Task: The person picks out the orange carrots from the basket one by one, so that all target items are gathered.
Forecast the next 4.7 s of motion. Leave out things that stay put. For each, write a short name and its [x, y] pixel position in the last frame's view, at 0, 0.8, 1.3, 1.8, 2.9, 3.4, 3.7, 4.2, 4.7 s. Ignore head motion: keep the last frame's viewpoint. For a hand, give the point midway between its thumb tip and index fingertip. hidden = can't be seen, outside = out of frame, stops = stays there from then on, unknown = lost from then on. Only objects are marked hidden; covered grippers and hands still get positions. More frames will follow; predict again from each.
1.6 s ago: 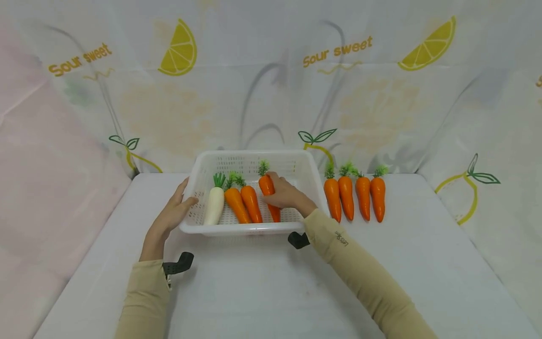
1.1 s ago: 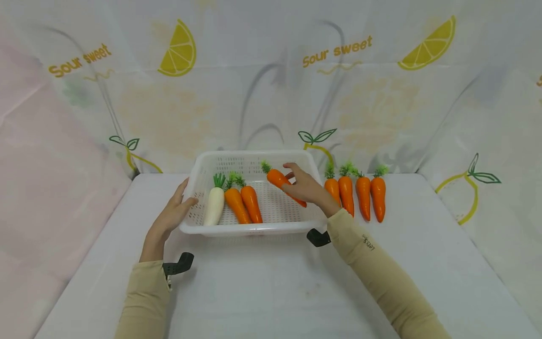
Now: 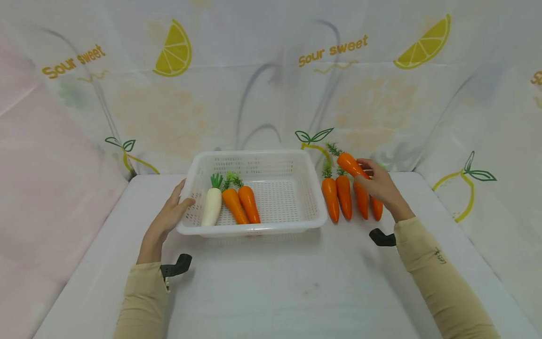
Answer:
orange carrot: [354, 169] [395, 180] [398, 192] [394, 196] stops
right hand: [353, 167] [395, 180] [397, 192] [395, 192] [343, 161] [287, 170] [262, 190] [249, 200] [246, 200]

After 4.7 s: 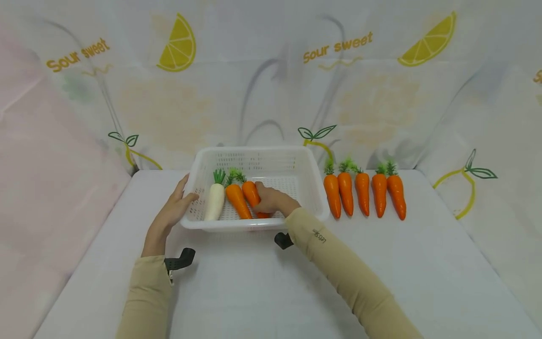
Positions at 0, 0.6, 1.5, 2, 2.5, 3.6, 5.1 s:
orange carrot: [253, 198] [260, 185] [317, 171] [365, 176] [412, 183] [413, 190] [412, 195]
right hand: [249, 197] [256, 182] [315, 169] [365, 175] [411, 183] [413, 193] [357, 164]

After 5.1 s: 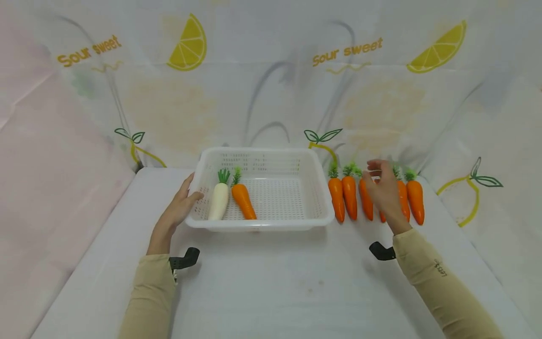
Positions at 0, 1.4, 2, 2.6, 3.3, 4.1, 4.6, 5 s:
light orange carrot: [243, 202] [243, 202] [243, 202] [249, 185] [285, 178] [326, 166] [347, 162] [372, 161]
right hand: [362, 168] [245, 204] [241, 204] [251, 190] [291, 183] [333, 172] [355, 168] [378, 166]

